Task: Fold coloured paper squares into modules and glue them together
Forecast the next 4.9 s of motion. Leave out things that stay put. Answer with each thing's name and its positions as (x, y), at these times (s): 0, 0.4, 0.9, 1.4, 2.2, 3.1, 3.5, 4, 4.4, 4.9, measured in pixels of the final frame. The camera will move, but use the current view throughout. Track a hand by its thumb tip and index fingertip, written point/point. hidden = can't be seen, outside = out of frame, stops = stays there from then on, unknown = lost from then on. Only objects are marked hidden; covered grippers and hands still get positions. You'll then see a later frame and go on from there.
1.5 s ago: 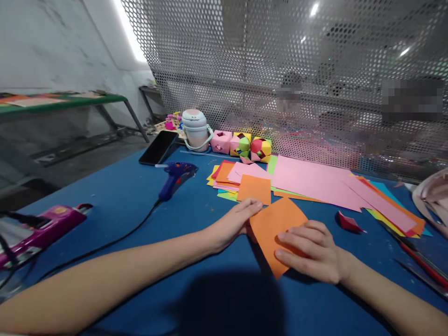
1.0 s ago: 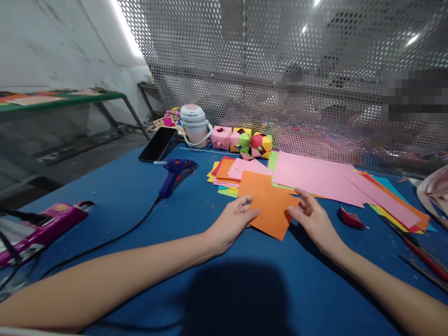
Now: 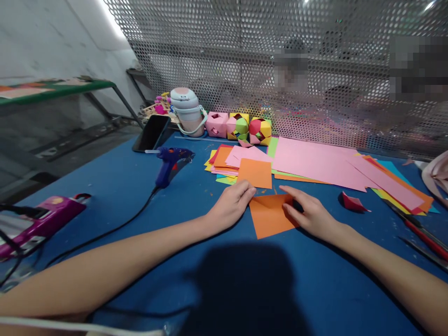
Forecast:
orange paper square: (273, 215) (272, 214) (271, 212) (269, 217) (271, 219) (269, 202) (276, 212) (271, 221) (270, 222) (265, 221)
left hand: (255, 188)/(252, 200) (255, 188)/(256, 181) (251, 200)/(257, 202) (256, 204)/(268, 205) (253, 208)/(262, 210) (262, 195)/(265, 190) (256, 206)/(261, 206) (251, 203)/(257, 206) (249, 203)/(255, 207) (246, 201)/(253, 205)
right hand: (288, 205)/(278, 188) (286, 205)/(277, 188) (284, 210)/(275, 191) (284, 212)/(268, 196) (292, 209)/(278, 205) (281, 209)/(274, 188) (284, 207)/(275, 189) (284, 214)/(276, 215) (278, 222)/(270, 220) (275, 228)/(271, 230)

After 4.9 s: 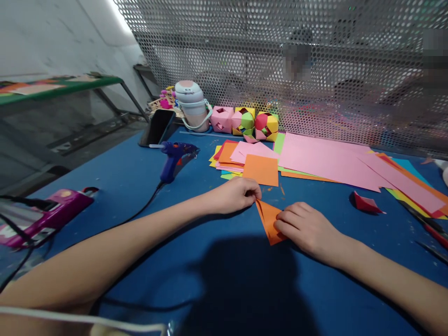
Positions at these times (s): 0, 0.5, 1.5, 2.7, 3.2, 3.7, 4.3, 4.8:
orange paper square: (272, 220) (271, 220) (269, 222) (273, 226) (275, 221) (281, 225) (271, 221) (271, 220)
left hand: (252, 199)/(259, 203) (251, 198)/(259, 202) (248, 200)/(257, 203) (263, 211)/(268, 216) (268, 244)/(273, 250) (267, 250)/(270, 252) (271, 254)/(272, 251) (272, 255)/(273, 252)
right hand: (282, 228)/(277, 229) (285, 232)/(278, 236) (282, 240)/(274, 237) (285, 248)/(281, 248) (294, 241)/(287, 247) unknown

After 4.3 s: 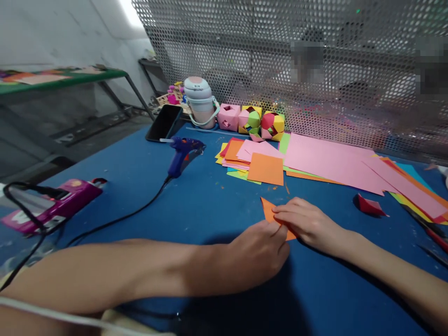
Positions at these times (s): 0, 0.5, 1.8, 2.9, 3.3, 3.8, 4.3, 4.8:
orange paper square: (277, 218) (276, 218) (286, 221) (285, 228) (285, 227) (293, 235) (296, 213) (298, 229)
left hand: (276, 251)/(277, 247) (277, 252)/(277, 249) (273, 249)/(273, 254) (273, 224)/(280, 216) (271, 214)/(282, 206) (287, 250)/(292, 223) (280, 207)/(281, 212) (283, 213)/(287, 205)
right hand: (288, 221)/(275, 221) (280, 213)/(269, 216) (335, 231)/(318, 235) (307, 241)/(291, 223) (309, 229)/(301, 217) (311, 222)/(302, 213) (322, 216)/(315, 197) (316, 235)/(302, 204)

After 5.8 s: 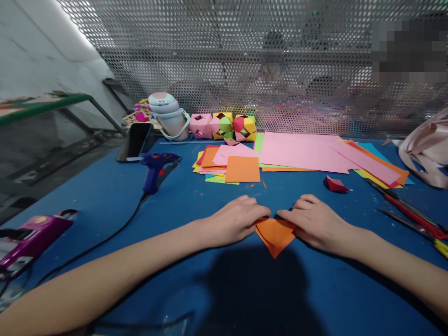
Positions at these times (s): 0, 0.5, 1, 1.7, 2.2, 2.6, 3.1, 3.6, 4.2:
orange paper square: (275, 235) (274, 228) (273, 223) (281, 241) (281, 247) (282, 249) (279, 247) (277, 242) (275, 243)
left hand: (256, 221)/(269, 218) (270, 216)/(274, 209) (266, 217)/(270, 207) (271, 225)/(282, 227) (275, 226)/(276, 237) (274, 227)/(272, 239) (273, 225)/(271, 234) stops
right hand: (292, 224)/(277, 216) (286, 211)/(280, 196) (285, 210)/(282, 196) (283, 218)/(288, 224) (279, 221)/(280, 229) (278, 220)/(279, 229) (284, 224)/(278, 226) (283, 221)/(276, 220) (283, 222)/(277, 226)

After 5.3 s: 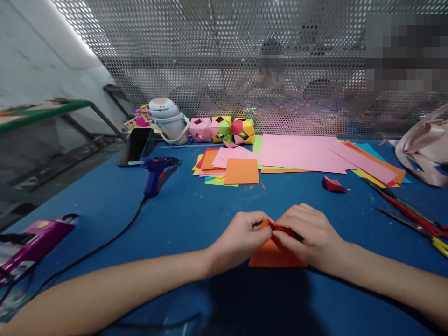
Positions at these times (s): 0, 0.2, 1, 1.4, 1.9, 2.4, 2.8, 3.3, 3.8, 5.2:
orange paper square: (276, 249) (276, 252) (275, 245) (276, 248) (273, 244) (277, 242) (275, 238) stops
left hand: (270, 229)/(274, 236) (270, 232)/(273, 239) (267, 229)/(277, 229) (268, 230)/(275, 236) (265, 230)/(277, 230) (276, 226)/(283, 220) (273, 222)/(282, 220) (270, 221)/(282, 220) (274, 224)/(281, 221) (276, 226)/(276, 227)
right hand: (278, 229)/(276, 231) (281, 227)/(278, 233) (284, 227)/(279, 230) (285, 229)/(282, 231) (282, 233)/(277, 233) (285, 231)/(280, 231) (287, 228)/(276, 227) (287, 229)/(277, 228) (287, 232)/(277, 230) (282, 222)/(277, 223)

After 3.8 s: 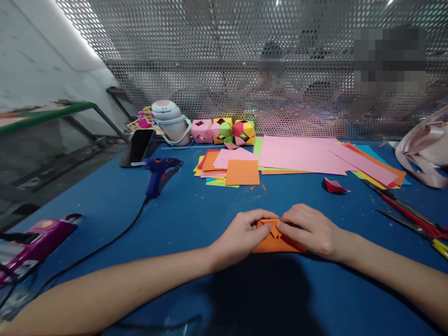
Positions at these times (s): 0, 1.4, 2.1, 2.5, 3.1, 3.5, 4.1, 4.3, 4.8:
left hand: (274, 225)/(282, 222) (276, 227)/(277, 228) (266, 228)/(276, 228) (261, 230)/(279, 225) (272, 225)/(276, 226) (273, 225)/(276, 226) (274, 224)/(278, 224) (274, 222)/(276, 221) (271, 221)/(274, 219)
right hand: (287, 233)/(278, 231) (282, 223)/(277, 224) (282, 221)/(275, 223) (289, 225)/(276, 228) (283, 229)/(271, 230) (279, 224)/(282, 225) (279, 224)/(281, 225) (279, 225)/(278, 224) (283, 216)/(275, 219)

